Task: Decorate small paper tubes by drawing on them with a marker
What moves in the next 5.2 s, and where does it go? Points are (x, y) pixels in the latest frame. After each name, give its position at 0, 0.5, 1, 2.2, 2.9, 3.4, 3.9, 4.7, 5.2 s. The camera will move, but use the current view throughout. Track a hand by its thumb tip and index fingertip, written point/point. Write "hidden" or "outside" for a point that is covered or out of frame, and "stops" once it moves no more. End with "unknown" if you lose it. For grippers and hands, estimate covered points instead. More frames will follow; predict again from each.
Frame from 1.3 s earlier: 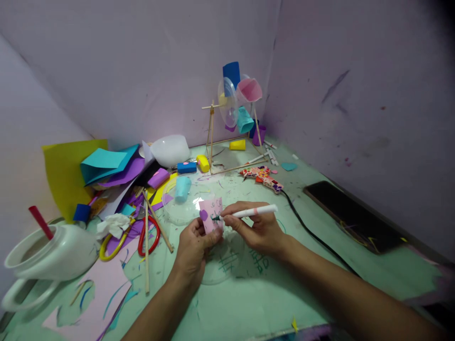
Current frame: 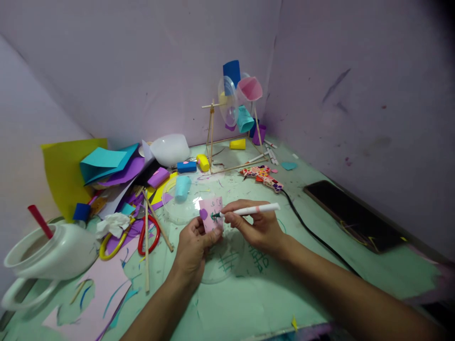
white marker with green tip: (248, 210) (251, 209) (250, 207) (247, 211) (264, 189) (252, 204) (259, 199) (250, 206) (251, 204)
right hand: (228, 215)/(221, 215) (229, 213)/(222, 213) (230, 212)/(225, 215) (227, 215)/(223, 218) (244, 188)/(239, 189) (233, 209)/(226, 212) (237, 202)/(232, 205) (230, 211)/(224, 213) (233, 207)/(228, 211)

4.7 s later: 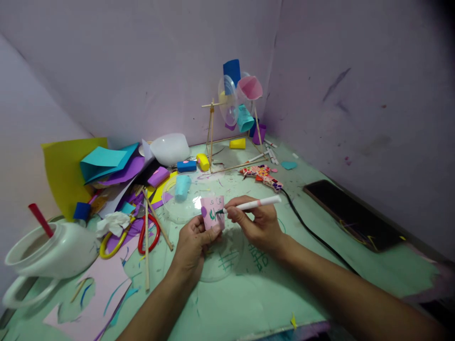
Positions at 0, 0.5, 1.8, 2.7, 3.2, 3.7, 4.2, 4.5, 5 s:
white marker with green tip: (250, 205) (251, 203) (251, 202) (251, 194) (254, 189) (246, 198) (264, 183) (255, 190) (261, 185)
pink paper tube with purple heart: (213, 213) (213, 212) (212, 212) (223, 210) (219, 210) (221, 213) (205, 201) (217, 211) (235, 227)
left hand: (223, 227)/(217, 214) (221, 225)/(217, 214) (221, 225)/(217, 216) (215, 222)/(224, 215) (216, 223)/(217, 213) (219, 223)/(223, 216) (204, 214)/(210, 212) (210, 222)/(222, 219) (239, 241)/(235, 221)
right hand: (230, 210)/(224, 212) (232, 206)/(227, 210) (232, 207)/(229, 214) (231, 205)/(232, 191) (236, 188)/(234, 181) (229, 200)/(228, 189) (246, 178)/(242, 174) (242, 188)/(240, 176) (246, 182)/(242, 175)

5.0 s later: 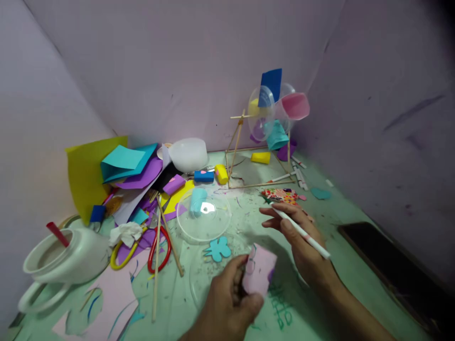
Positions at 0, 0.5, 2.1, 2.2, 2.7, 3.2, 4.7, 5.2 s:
white marker with green tip: (299, 228) (286, 232) (294, 253) (310, 239) (359, 207) (315, 191) (227, 242) (256, 230)
pink paper tube with purple heart: (259, 271) (269, 257) (269, 257) (269, 257) (269, 257) (269, 257) (269, 257) hidden
light blue paper tube: (198, 201) (198, 201) (198, 201) (198, 201) (198, 201) (198, 201) hidden (221, 246)
teal paper flower cutout: (218, 249) (218, 249) (248, 239) (260, 221) (323, 188) (316, 191) (305, 194) (305, 194)
clear round plastic lid: (204, 216) (204, 216) (204, 216) (204, 216) (204, 216) (204, 216) (221, 213) (221, 212)
left hand: (265, 293)/(257, 257) (173, 222)/(174, 224) (210, 253)/(215, 251) (181, 228)/(179, 224) (171, 221)/(168, 217) (169, 221)/(172, 216) unknown
right hand: (278, 220)/(273, 208) (265, 224)/(265, 210) (265, 239)/(265, 234) (279, 224)/(283, 216) (345, 193)/(347, 185) (304, 183)/(303, 176) (230, 252)/(218, 229) (233, 237)/(235, 217)

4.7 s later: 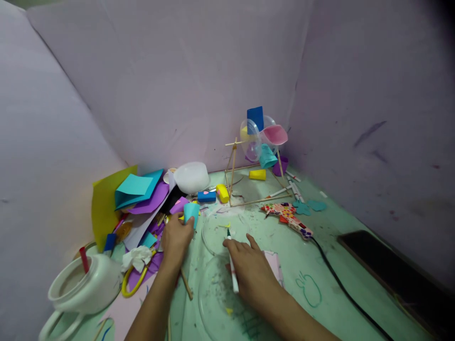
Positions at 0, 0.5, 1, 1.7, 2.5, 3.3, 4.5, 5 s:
white marker with green tip: (232, 261) (255, 246) (252, 260) (251, 264) (277, 266) hidden (427, 245) (326, 199)
pink paper tube with purple heart: (274, 266) hidden hidden hidden (269, 272) hidden (265, 224) (265, 224)
light blue paper tube: hidden (225, 262) (230, 269) (225, 267) (215, 262) (223, 263) hidden hidden
right hand: (237, 271)/(223, 248) (235, 254)/(236, 234) (236, 264)/(231, 249) (237, 261)/(232, 252) (270, 284)/(255, 252) unknown

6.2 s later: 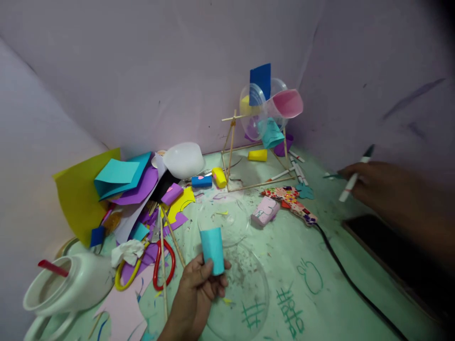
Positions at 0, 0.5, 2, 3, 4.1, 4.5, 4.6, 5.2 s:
white marker with green tip: (356, 174) (273, 268) (259, 254) (294, 239) (278, 265) (271, 261) (273, 261) (267, 271)
light blue paper tube: (213, 251) (228, 262) (228, 261) (227, 262) (243, 268) (242, 267) (243, 268) (246, 276)
rounded teal paper cutout: (332, 176) (242, 255) (235, 260) hidden hidden (254, 271) (254, 269) (249, 275)
left hand: (215, 260)/(218, 257) (237, 268)/(231, 260) (233, 266)/(230, 252) (225, 267)/(232, 259) (244, 287)/(239, 260) (242, 279)/(242, 264) (244, 279)/(242, 266) (260, 287)/(257, 279)
right hand: (338, 179)/(338, 177) (259, 264)/(256, 278) (245, 262)/(253, 251) (271, 235)/(280, 227) (253, 278)/(267, 259) (248, 273)/(260, 254) (249, 274)/(261, 254) (257, 282)/(258, 262)

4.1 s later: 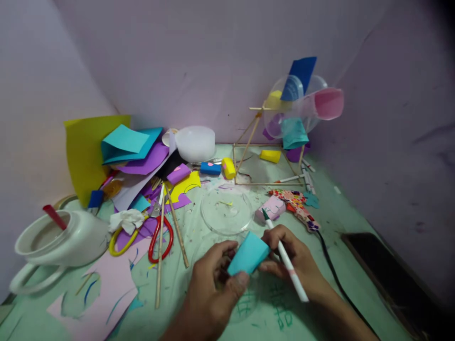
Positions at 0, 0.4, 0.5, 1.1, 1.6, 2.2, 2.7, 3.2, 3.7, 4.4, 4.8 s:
white marker with green tip: (286, 259) (279, 254) (281, 254) (270, 262) (273, 264) (274, 255) (273, 256) (324, 257) (309, 249) (295, 249) (294, 248)
left hand: (248, 273)/(243, 248) (247, 265)/(245, 252) (249, 266)/(245, 253) (262, 276)/(257, 269) (256, 266)/(253, 266) (258, 260)/(253, 256) (262, 267)/(253, 255) (260, 264)/(251, 254) (259, 266)/(253, 259) (256, 267)/(253, 261) (256, 269)/(253, 262)
right hand: (259, 266)/(273, 251) (254, 261)/(267, 245) (254, 262)/(268, 246) (258, 271)/(263, 253) (256, 265)/(263, 252) (249, 262)/(265, 245) (251, 261)/(264, 247) (304, 244)/(274, 245) (272, 251)/(269, 257) (264, 252)/(261, 258) (264, 252)/(261, 257)

